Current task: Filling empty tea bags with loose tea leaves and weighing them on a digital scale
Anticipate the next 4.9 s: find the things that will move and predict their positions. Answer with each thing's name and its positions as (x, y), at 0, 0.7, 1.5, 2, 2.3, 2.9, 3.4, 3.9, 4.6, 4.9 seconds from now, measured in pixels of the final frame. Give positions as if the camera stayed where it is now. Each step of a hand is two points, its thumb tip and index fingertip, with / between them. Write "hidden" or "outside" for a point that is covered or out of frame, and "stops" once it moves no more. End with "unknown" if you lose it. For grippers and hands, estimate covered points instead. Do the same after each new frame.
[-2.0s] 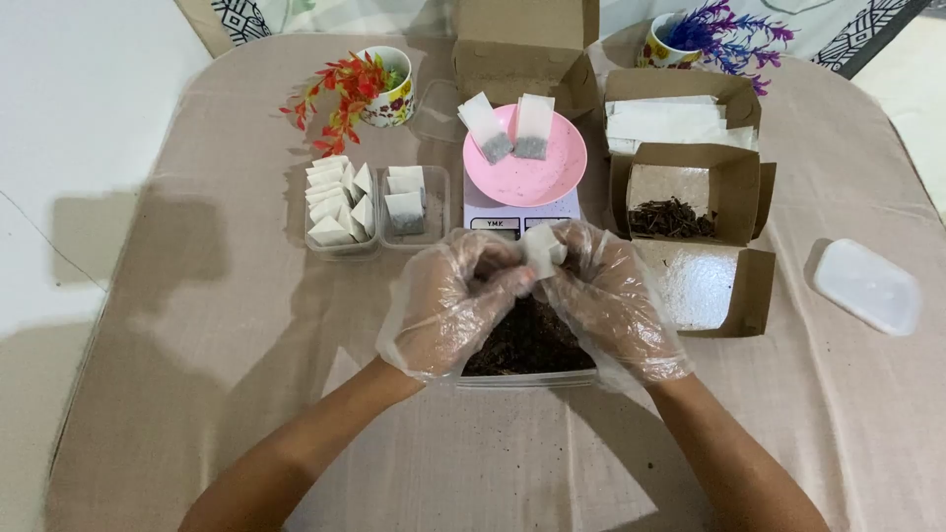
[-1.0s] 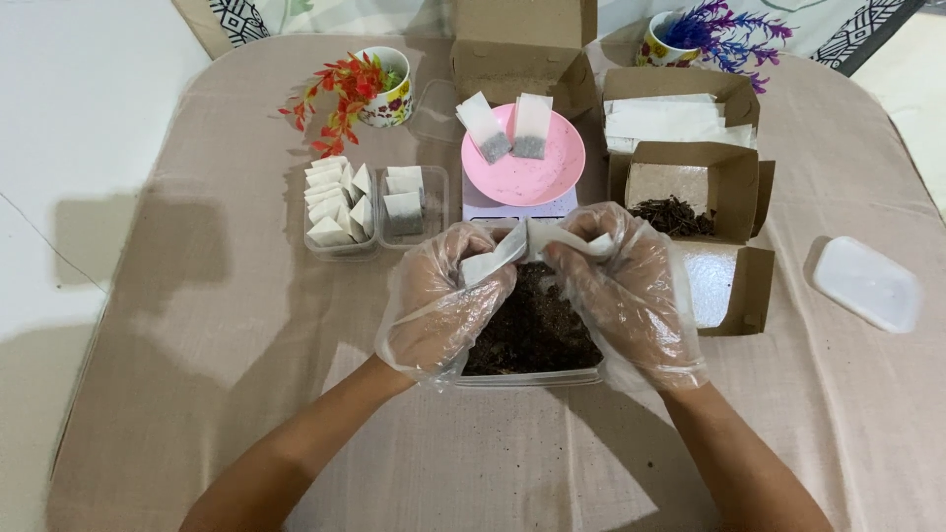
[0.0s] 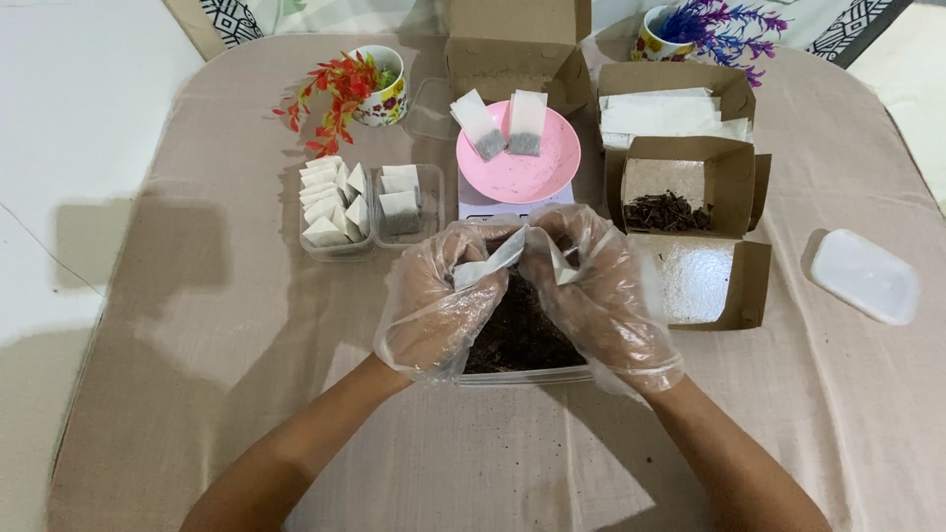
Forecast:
filled white tea bag: (522, 248) (490, 260) (516, 238) (508, 233) (506, 243) (499, 239) (504, 259) (511, 268) (513, 271) (494, 268)
left hand: (500, 273)/(497, 292) (508, 267)/(489, 246) (519, 263)/(494, 242) (512, 248)/(499, 231) (499, 248)/(490, 234) (506, 264)/(490, 222) (515, 262)/(501, 248) (513, 259)/(506, 252) (510, 275)/(500, 270) (505, 273)/(496, 267)
right hand: (531, 235)/(534, 228) (522, 255)/(502, 239) (536, 258)/(530, 237) (512, 264)/(508, 250) (511, 266)/(502, 251) (519, 249)/(507, 240) (505, 270)/(507, 284) (493, 283)/(496, 288) (494, 294)/(487, 286) (526, 296)/(507, 294)

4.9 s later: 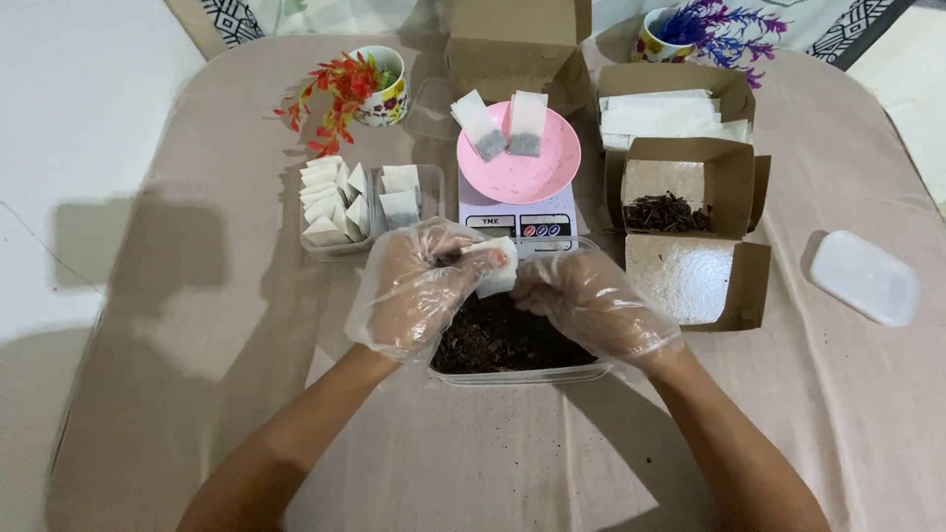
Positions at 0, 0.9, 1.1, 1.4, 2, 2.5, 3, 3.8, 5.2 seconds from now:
filled white tea bag: (495, 267) (509, 280) (506, 286) (500, 283) (520, 257) (525, 252) (515, 269) (552, 140) (560, 141)
left hand: (506, 272)/(497, 267) (519, 283)/(511, 273) (520, 277)/(511, 277) (512, 262)/(491, 244) (507, 289)/(508, 276) (532, 274)/(529, 268) (526, 294)/(519, 281) (507, 326)/(504, 325) (467, 287)/(500, 278)
right hand: (527, 296)/(508, 293) (501, 290)/(503, 281) (498, 299)/(498, 301) (515, 295)/(513, 293) (511, 267)/(521, 260) (533, 250)/(541, 267) (522, 266)/(525, 277) (563, 120)/(560, 118) (557, 282)/(514, 289)

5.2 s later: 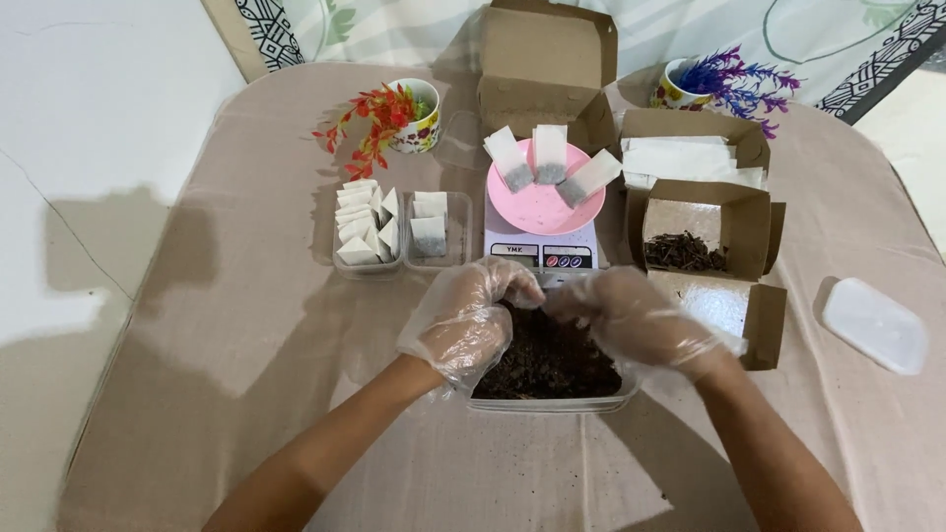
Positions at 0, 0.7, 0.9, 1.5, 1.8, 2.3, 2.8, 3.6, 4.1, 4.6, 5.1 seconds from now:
long empty white tea bag: hidden hidden hidden hidden hidden hidden (670, 131) (707, 121) (732, 94) (631, 219) (590, 284)
left hand: (500, 314)/(534, 307) (528, 306)/(529, 308) (530, 288)/(531, 305) (502, 319)/(534, 308) (504, 307)/(531, 295) (513, 295)/(525, 290) (513, 297)/(525, 294) (520, 301)/(533, 296) (530, 297)/(538, 289) (633, 284)/(598, 224) (593, 279)/(582, 274)
right hand: (588, 313)/(544, 318) (581, 309)/(552, 298) (580, 300)/(562, 308) (685, 222)/(635, 212) (644, 159)/(654, 146) (663, 168)/(670, 158) (684, 136)/(670, 135) (723, 109)/(714, 97) (763, 66)/(764, 64) (648, 198)/(647, 197) (571, 257)/(589, 248)

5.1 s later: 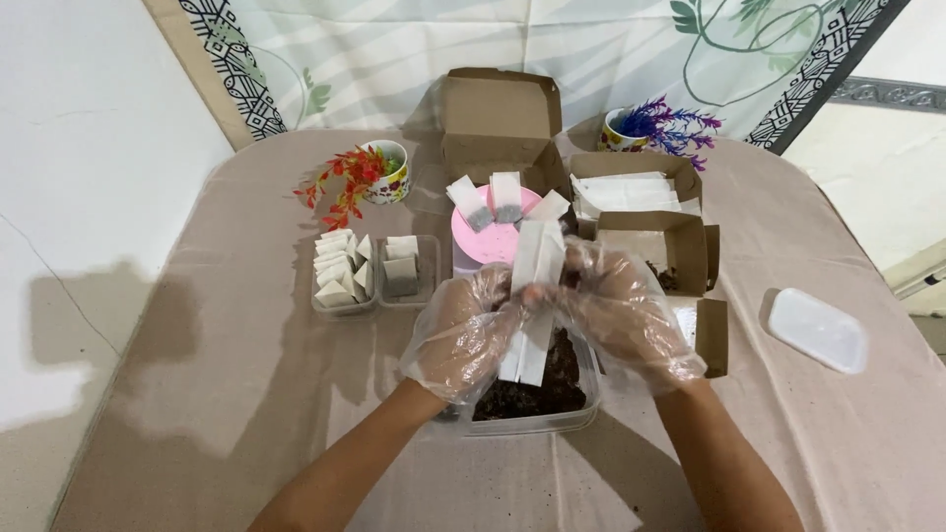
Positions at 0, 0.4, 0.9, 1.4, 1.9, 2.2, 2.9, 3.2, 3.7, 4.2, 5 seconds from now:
long empty white tea bag: (532, 301) (546, 327) (537, 318) (530, 330) (521, 339) (518, 338) (532, 337) (526, 334) (537, 335) (545, 346) (532, 336)
left hand: (535, 297)/(529, 295) (547, 326)/(531, 342) (550, 304)/(531, 328) (531, 276)/(530, 282) (525, 276)/(530, 286) (524, 281)/(527, 285) (519, 290)/(527, 286) (519, 293)/(525, 284) (520, 294)/(526, 283) (519, 291)/(517, 290) (514, 291)/(514, 284)
right hand: (508, 278)/(528, 270) (555, 252)/(556, 259) (542, 271)/(542, 257) (545, 268)/(536, 268) (533, 285)/(531, 258) (527, 286)/(530, 278) (539, 291)/(539, 273) (536, 284)/(534, 264) (545, 278)/(544, 281) (544, 281)/(538, 283) (532, 294)/(543, 268)

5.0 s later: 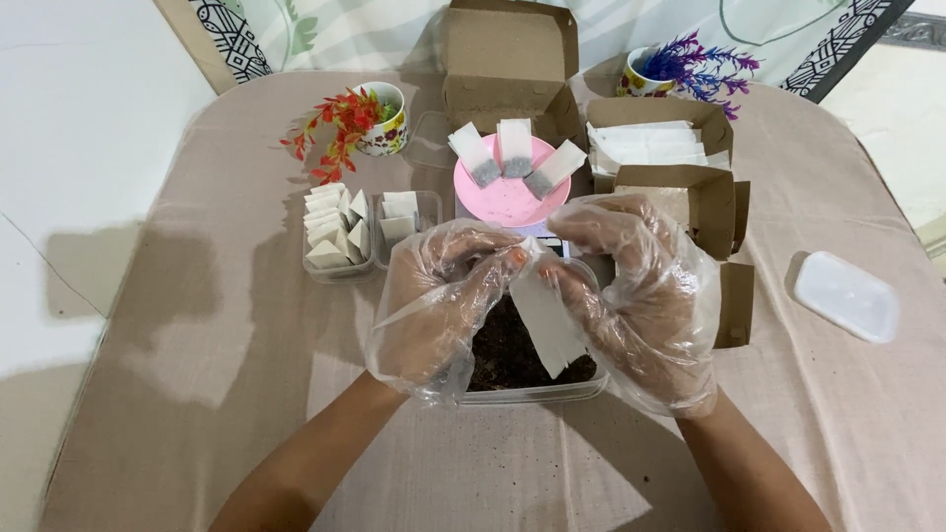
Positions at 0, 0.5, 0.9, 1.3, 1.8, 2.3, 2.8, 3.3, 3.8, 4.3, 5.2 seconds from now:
long empty white tea bag: (544, 307) (537, 303) (540, 303) (550, 295) (544, 289) (539, 294) (549, 302) (561, 322) (565, 325) (556, 315) (522, 251)
left hand: (524, 256)/(524, 247) (522, 255)/(522, 250) (519, 256)/(519, 249) (517, 261)/(521, 251) (526, 264)/(522, 250) (524, 259)/(527, 243) (534, 273)/(526, 258) (515, 269)/(526, 264) (536, 282)/(533, 262) (495, 246)/(500, 236) (451, 238)/(483, 220)
right hand: (546, 259)/(560, 229) (557, 257)/(562, 248) (539, 267)/(549, 257) (580, 264)/(575, 236) (557, 264)/(548, 251) (550, 265)/(548, 249) (554, 251)/(554, 239) (552, 258)/(557, 254) (568, 259)/(577, 261) (573, 240)/(563, 215) (535, 268)/(545, 266)

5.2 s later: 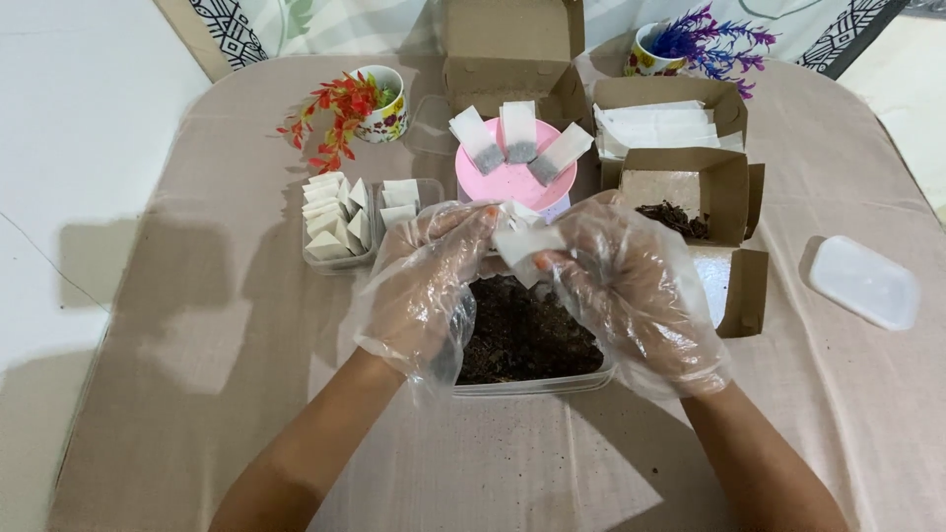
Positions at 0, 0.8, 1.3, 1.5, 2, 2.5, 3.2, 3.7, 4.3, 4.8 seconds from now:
long empty white tea bag: (526, 244) (541, 237) (539, 270) (540, 266) (528, 268) (516, 269) (536, 237) (529, 219) (541, 217) (542, 218)
left hand: (452, 230)/(485, 211) (532, 239)/(531, 245) (530, 258)/(535, 251) (533, 247)/(529, 255) (522, 237)/(518, 255) (512, 258)/(514, 243) (512, 239)/(510, 234) (529, 249)/(522, 236) stops
right hand: (540, 261)/(550, 259) (557, 250)/(574, 256) (555, 261)/(555, 234) (525, 275)/(525, 267) (514, 284)/(512, 276) (569, 268)/(548, 249) (563, 226)/(565, 226) (541, 243)/(537, 228) (544, 252)/(540, 245) (550, 249)/(546, 243)

